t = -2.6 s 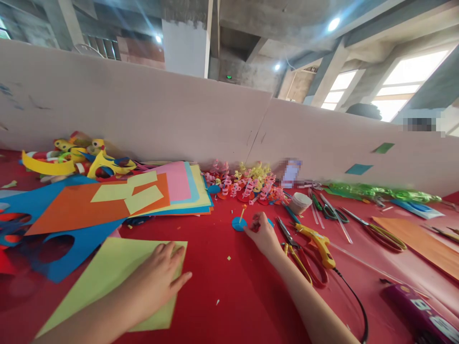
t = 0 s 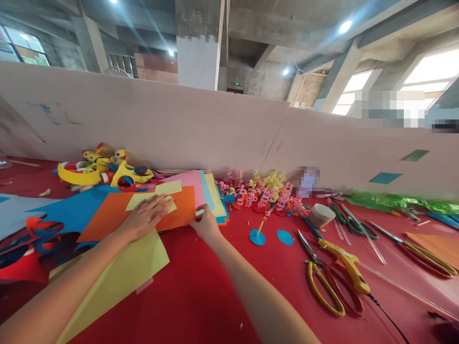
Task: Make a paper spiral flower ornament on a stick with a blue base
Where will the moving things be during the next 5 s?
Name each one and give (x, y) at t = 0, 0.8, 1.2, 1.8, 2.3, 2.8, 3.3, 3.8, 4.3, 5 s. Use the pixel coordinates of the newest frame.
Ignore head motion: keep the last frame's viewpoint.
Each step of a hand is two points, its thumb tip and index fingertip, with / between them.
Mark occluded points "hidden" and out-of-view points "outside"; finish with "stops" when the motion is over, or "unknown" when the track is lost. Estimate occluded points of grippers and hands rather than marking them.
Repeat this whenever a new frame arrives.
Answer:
large light-green paper sheet: (118, 277) (118, 277) (118, 277) (129, 232) (133, 216) stops
orange paper sheet: (140, 212) (178, 290) (183, 286) (186, 289) (190, 286) (198, 264) (202, 263) stops
small light-green paper piece: (138, 201) (163, 198) (160, 201) (160, 201) hidden hidden hidden hidden hidden hidden
small light-green paper piece: (167, 205) (202, 217) (195, 207) (177, 194) stops
left hand: (167, 211)/(173, 199) (170, 197)/(170, 186) (189, 231)/(197, 217) unknown
right hand: (193, 222)/(194, 212) (252, 300)/(234, 290) (247, 292)/(237, 289) (247, 290)/(238, 288) (250, 304)/(238, 278) (254, 285)/(248, 281) (255, 291)/(254, 295) (256, 287)/(260, 290) stops

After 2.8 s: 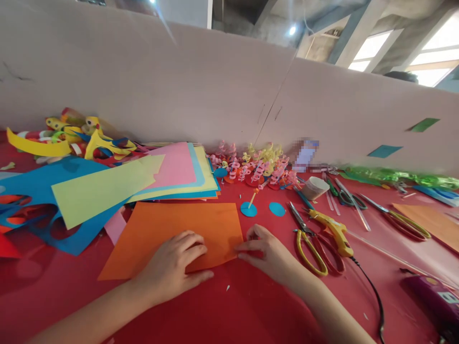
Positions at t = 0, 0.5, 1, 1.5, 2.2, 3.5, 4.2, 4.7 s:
orange paper sheet: (176, 237) (180, 236) (179, 234) (180, 234) (179, 234) (181, 234) (185, 243) (185, 244)
left hand: (208, 267)/(207, 256) (207, 263)/(211, 264) (203, 256)/(206, 248) (204, 261)/(214, 262) (205, 262)/(215, 261) (203, 262)/(219, 262) (200, 274)/(197, 279) (183, 277)/(183, 281)
right hand: (240, 254)/(234, 250) (241, 260)/(240, 263) (242, 255)/(246, 258) (241, 256)/(246, 257) (242, 255)/(247, 256) (255, 256)/(252, 240) (225, 274)/(230, 269) (225, 274)/(230, 270)

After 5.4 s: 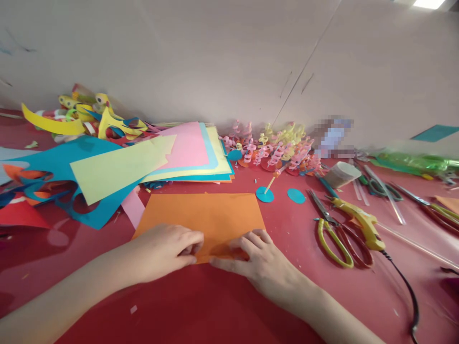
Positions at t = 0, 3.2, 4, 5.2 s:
left hand: (191, 254)/(191, 260) (148, 260)/(142, 267) (139, 268)/(142, 271) (124, 263)/(127, 254)
right hand: (240, 260)/(212, 260) (185, 296)/(173, 270) (165, 296)/(154, 272) (159, 291)/(146, 272)

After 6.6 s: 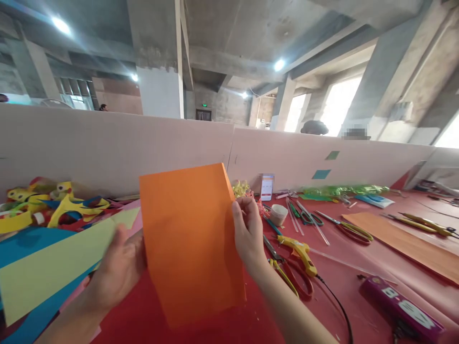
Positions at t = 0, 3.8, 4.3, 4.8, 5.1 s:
orange paper sheet: (192, 241) (128, 213) (125, 212) (107, 203) (108, 204)
scissors with yellow and red handles: (285, 269) hidden (253, 217) (214, 260) (211, 262)
left hand: (136, 220)/(174, 220) (116, 208)/(114, 201) (118, 209)/(114, 202) (103, 207)/(98, 200) (109, 207)/(103, 199)

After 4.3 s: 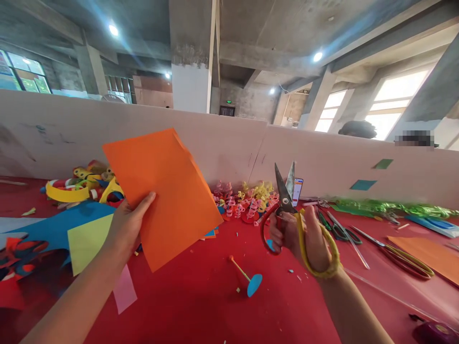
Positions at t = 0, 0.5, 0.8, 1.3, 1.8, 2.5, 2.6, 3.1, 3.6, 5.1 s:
orange paper sheet: (164, 196) (150, 186) (151, 186) (152, 183) (150, 181) (148, 180) (148, 181) (153, 181) (159, 185) (165, 186)
scissors with yellow and red handles: (294, 220) (250, 257) (248, 259) (248, 256) (248, 256) (247, 253) (247, 253) (248, 252) (251, 249) (252, 248)
left hand: (159, 192)/(155, 186) (148, 189)/(143, 182) (153, 190)/(147, 181) (156, 191)/(150, 184) (153, 190)/(148, 182) (153, 189)/(148, 183) (153, 188)/(148, 183) (154, 190)/(150, 185) (160, 193)/(157, 187) (164, 195)/(162, 192)
right hand: (301, 203)/(275, 226) (246, 241)/(254, 277) (243, 247)/(251, 280) (243, 246)/(248, 277) (245, 249)/(250, 274) (244, 250)/(253, 270) (243, 251)/(253, 269) (246, 252)/(246, 280) (250, 251)/(243, 275) (251, 252)/(246, 276)

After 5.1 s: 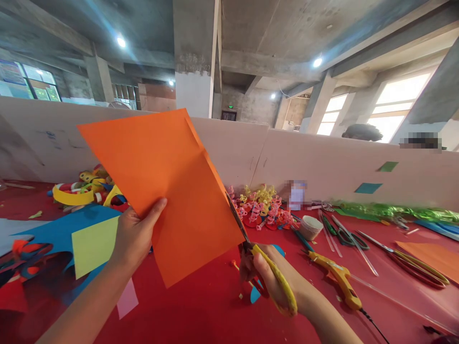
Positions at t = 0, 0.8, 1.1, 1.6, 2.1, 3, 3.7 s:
orange paper sheet: (168, 189) (169, 189) (170, 189) (180, 203) (186, 206) (185, 199) (195, 213)
scissors with yellow and red handles: (255, 251) (255, 250) (255, 250) (259, 250) (259, 248) (261, 248) (265, 247)
left hand: (167, 198)/(165, 195) (167, 201)/(165, 194) (169, 201)/(167, 196) (175, 205)/(174, 199) (180, 208)/(179, 201) (181, 210)/(182, 200) (187, 218)/(188, 210)
right hand: (253, 255)/(249, 280) (250, 253)/(258, 267) (251, 251)/(251, 275) (257, 250)/(246, 280) (257, 248)/(252, 273) (258, 248)/(249, 271) (261, 247)/(256, 267)

